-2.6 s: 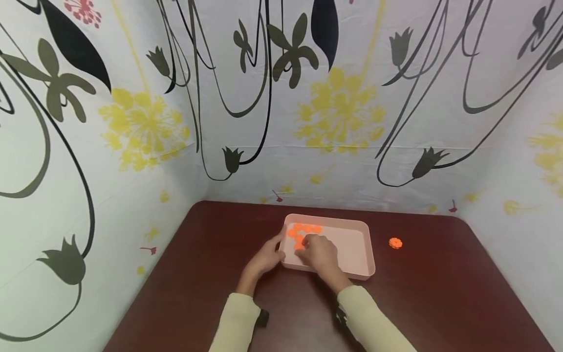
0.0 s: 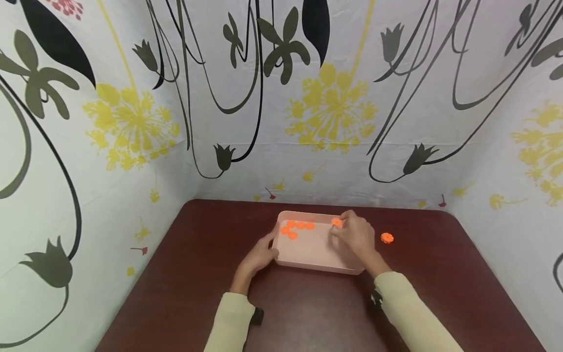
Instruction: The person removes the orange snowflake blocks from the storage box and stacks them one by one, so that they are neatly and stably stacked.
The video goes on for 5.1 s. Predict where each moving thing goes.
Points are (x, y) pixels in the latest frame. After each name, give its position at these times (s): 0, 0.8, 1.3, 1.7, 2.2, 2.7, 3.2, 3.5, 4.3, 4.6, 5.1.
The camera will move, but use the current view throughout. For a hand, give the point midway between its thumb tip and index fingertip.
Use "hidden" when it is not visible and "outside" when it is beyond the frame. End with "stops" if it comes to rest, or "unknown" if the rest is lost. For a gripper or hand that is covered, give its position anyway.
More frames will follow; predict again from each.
orange snowflake block: (337, 222) (380, 226) (386, 232) (388, 234) stops
right hand: (342, 225) (385, 229) (392, 236) (393, 239) (393, 240) (394, 236) (391, 222) (371, 219) (329, 224) (319, 227) (315, 228)

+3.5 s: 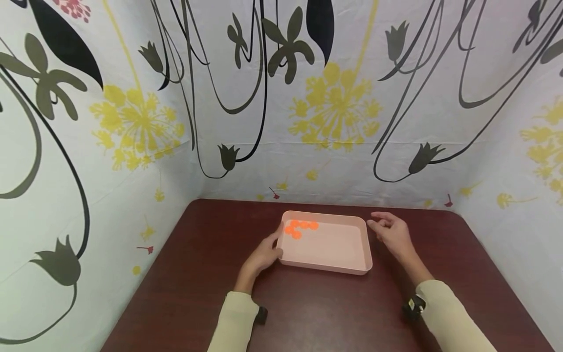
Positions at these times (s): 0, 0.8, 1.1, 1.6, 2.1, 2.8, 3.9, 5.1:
orange snowflake block: (314, 225) (314, 225) (314, 225) (314, 225) (314, 225) (313, 225) (326, 221) (391, 233)
right hand: (375, 219) (334, 223) (324, 227) (319, 228) (319, 228) (319, 230) (332, 223) (398, 236)

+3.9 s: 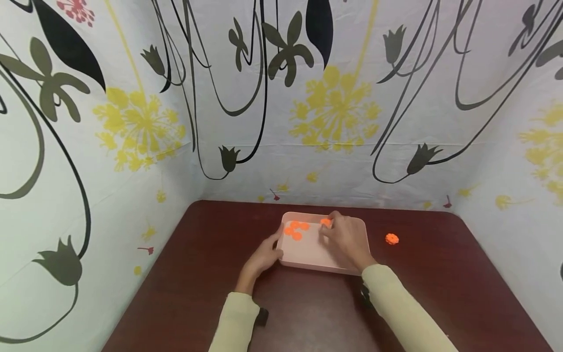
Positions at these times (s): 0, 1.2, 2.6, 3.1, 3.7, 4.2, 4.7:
orange snowflake block: (325, 222) (390, 234) (392, 237) stops
right hand: (332, 224) (397, 236) (399, 237) (371, 223) (331, 226) (309, 233) (305, 236)

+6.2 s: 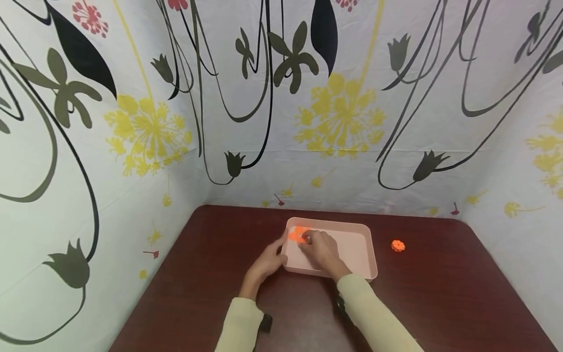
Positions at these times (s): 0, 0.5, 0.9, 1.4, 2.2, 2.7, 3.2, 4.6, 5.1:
orange snowflake block: (302, 241) (302, 241) (306, 239) (329, 239) (387, 239) (399, 244) (398, 243) hidden (398, 243)
right hand: (306, 242) (307, 243) (311, 241) (332, 241) (392, 240) (406, 246) (404, 246) (393, 233) (363, 225)

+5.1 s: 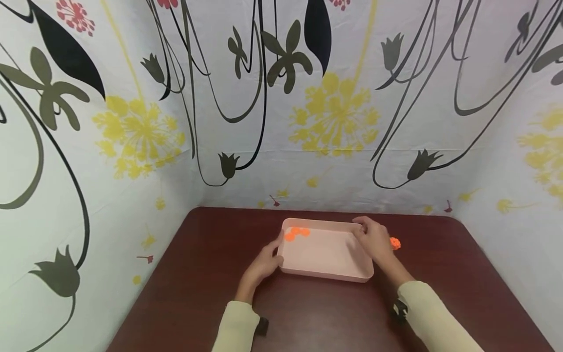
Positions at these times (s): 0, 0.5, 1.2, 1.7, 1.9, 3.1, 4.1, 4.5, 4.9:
orange snowflake block: (305, 232) (305, 232) (305, 232) (305, 232) (305, 232) (304, 232) (323, 231) (346, 233) (369, 230)
right hand: (358, 224) (325, 230) (311, 231) (310, 233) (308, 233) (308, 236) (325, 233) (350, 234) (375, 233)

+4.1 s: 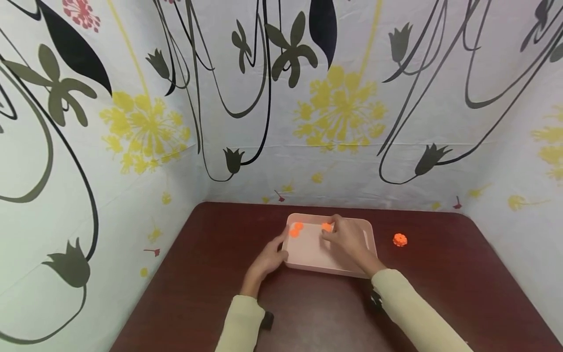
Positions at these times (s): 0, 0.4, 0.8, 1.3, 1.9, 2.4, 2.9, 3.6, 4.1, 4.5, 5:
orange snowflake block: (327, 227) (351, 229) (375, 227) (395, 231) (404, 235) (401, 236) (401, 237) hidden hidden (400, 237) (400, 237)
right hand: (330, 229) (356, 230) (381, 229) (402, 232) (411, 237) (408, 239) (407, 239) (395, 228) (366, 222) (337, 227) (311, 230)

